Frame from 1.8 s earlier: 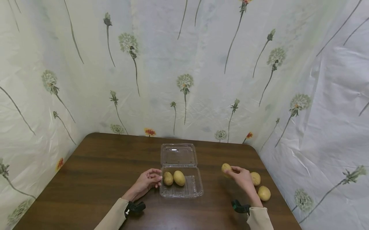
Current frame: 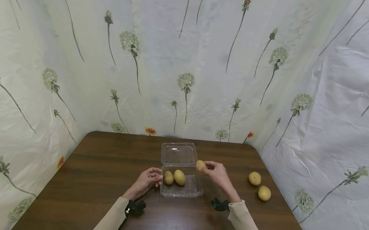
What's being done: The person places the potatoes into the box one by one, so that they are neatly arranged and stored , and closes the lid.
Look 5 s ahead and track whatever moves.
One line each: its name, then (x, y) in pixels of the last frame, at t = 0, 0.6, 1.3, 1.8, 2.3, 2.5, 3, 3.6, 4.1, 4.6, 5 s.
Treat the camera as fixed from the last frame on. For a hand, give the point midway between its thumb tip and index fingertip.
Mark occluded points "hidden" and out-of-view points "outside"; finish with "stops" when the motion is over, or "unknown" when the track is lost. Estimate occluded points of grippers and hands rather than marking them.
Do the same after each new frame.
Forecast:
yellow potato: (201, 166) (195, 168) (190, 171) (188, 172) (188, 172) (188, 173) (189, 176) stops
right hand: (208, 164) (201, 166) (196, 168) (194, 169) (195, 169) (195, 169) (196, 172) (196, 173) (194, 173) (194, 171) (194, 170)

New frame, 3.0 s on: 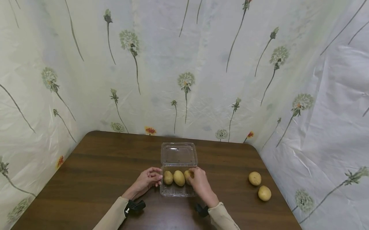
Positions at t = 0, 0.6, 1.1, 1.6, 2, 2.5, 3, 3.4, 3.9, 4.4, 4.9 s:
right hand: (196, 172) (195, 173) (194, 173) (194, 171) (194, 169) (195, 167) (199, 165) (202, 163) (209, 163) (217, 164) (230, 166)

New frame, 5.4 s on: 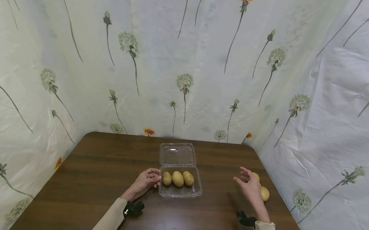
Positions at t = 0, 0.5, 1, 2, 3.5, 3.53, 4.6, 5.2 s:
yellow potato: (264, 194) (264, 194) (264, 194) (262, 193) (261, 191) (261, 191) (259, 184) (243, 175)
right hand: (242, 170) (256, 171) (267, 174) (268, 185) (265, 184) (265, 184) (264, 178) (248, 171)

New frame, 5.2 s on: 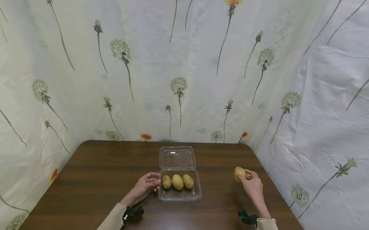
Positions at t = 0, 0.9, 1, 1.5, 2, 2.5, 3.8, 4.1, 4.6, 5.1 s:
yellow potato: (240, 174) (223, 168) (222, 167) (207, 168) (188, 175) (178, 182) (170, 192) stops
right hand: (246, 170) (229, 163) (228, 163) (213, 164) (195, 170) (184, 177) (177, 186) stops

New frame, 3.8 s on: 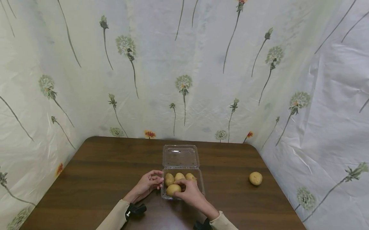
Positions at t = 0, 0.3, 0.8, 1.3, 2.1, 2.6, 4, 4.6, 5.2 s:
right hand: (181, 185) (180, 186) (179, 185) (181, 187) (181, 186) (181, 185) (185, 181) (203, 177) (222, 175)

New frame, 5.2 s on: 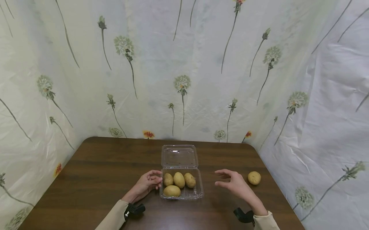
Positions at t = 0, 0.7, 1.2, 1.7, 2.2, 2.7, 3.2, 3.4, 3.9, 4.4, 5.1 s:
round yellow potato: (254, 178) (254, 178) (254, 178) (253, 178) (254, 177) (252, 177) (251, 175) (251, 176) (250, 175) (249, 175) (240, 171)
right hand: (221, 175) (239, 173) (250, 172) (257, 171) (259, 171) (259, 171) (256, 170) (256, 170) (255, 170) (254, 169) (244, 166)

